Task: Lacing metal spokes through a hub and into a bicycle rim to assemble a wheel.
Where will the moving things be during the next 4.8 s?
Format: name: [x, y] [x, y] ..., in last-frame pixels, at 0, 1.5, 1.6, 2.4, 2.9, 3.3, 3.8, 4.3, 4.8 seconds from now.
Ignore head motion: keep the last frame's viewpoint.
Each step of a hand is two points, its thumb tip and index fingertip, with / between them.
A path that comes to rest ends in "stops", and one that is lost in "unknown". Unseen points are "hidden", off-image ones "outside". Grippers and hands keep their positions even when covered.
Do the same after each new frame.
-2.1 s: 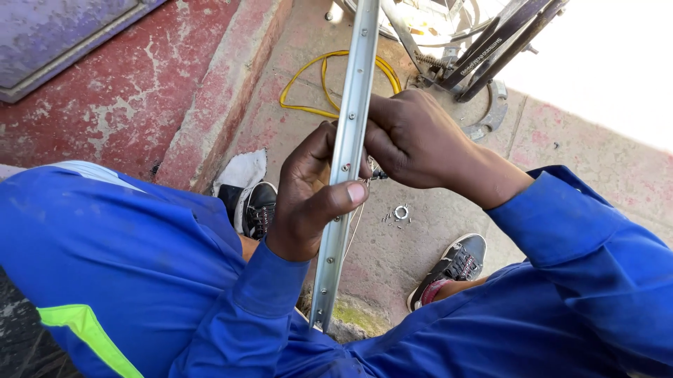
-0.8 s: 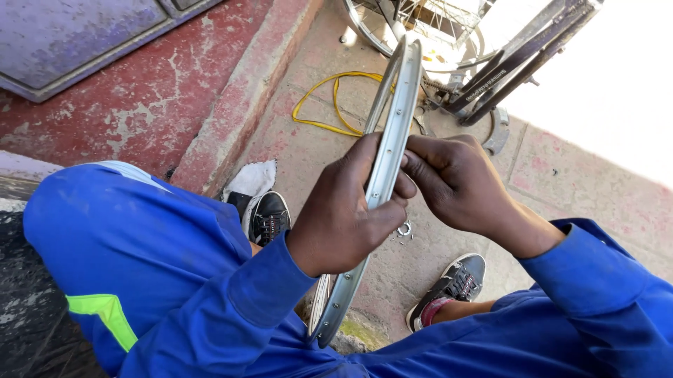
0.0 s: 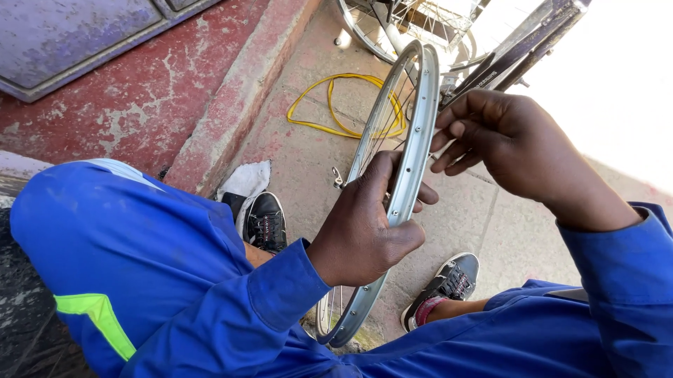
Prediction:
silver spoked bicycle wheel: [384, 189] [380, 191] [379, 190] [384, 194] [385, 195] [385, 192] [382, 181] [374, 175] [369, 174]
left hand: [411, 230]/[420, 181] [429, 232]/[423, 189] [429, 234]/[422, 191] [437, 241]/[432, 200] [440, 243]/[437, 199] [437, 242]/[432, 196] [439, 195]/[443, 184] [437, 194]/[442, 183] [425, 188]/[430, 177]
right hand: [452, 124]/[439, 133] [441, 168]/[433, 171] [433, 174]/[430, 181] [431, 191]/[446, 200] [443, 195]/[446, 201] [451, 193]/[448, 197] [450, 183]/[454, 189] [455, 196]/[456, 186] [457, 194]/[472, 186]

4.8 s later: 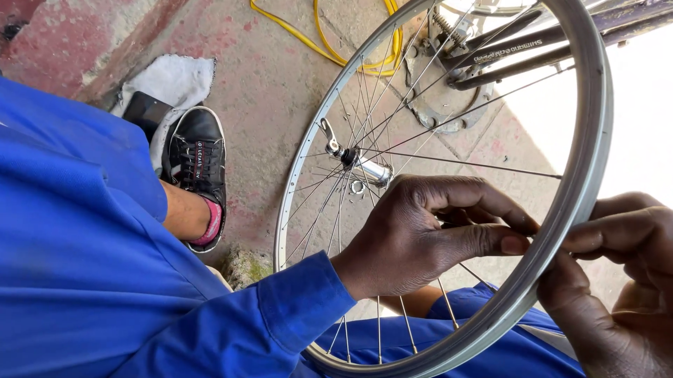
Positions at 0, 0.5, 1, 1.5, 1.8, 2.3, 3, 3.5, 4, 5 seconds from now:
silver spoked bicycle wheel: [410, 171] [403, 170] [388, 159] [401, 165] [402, 165] [403, 163] stops
left hand: [521, 246]/[529, 229] [515, 236]/[523, 225] [509, 226]/[521, 219] [515, 224]/[527, 220] [509, 221]/[524, 225] [515, 227]/[525, 230] [523, 231]/[528, 232] [523, 232]/[527, 232] [523, 230]/[534, 229] [526, 235]/[535, 230]
right hand: [537, 248]/[568, 248] [557, 246]/[570, 239] unknown

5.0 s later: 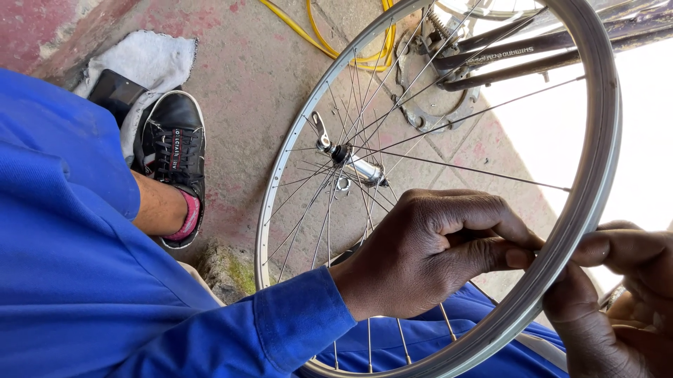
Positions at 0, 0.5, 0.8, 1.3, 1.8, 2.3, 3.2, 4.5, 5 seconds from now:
left hand: [532, 259]/[539, 253] [532, 257]/[539, 252] [524, 253]/[537, 254] [501, 253]/[529, 246] [499, 256]/[525, 250] [500, 252]/[524, 249] [502, 246]/[524, 247] [502, 250]/[518, 251] [502, 248]/[518, 250]
right hand: [554, 262]/[581, 253] [556, 263]/[582, 252] [555, 267]/[580, 254] [559, 256]/[546, 274] [557, 265]/[547, 280] [553, 263]/[538, 275] [557, 272]/[549, 273] [561, 268]/[544, 280] [557, 264]/[550, 272]

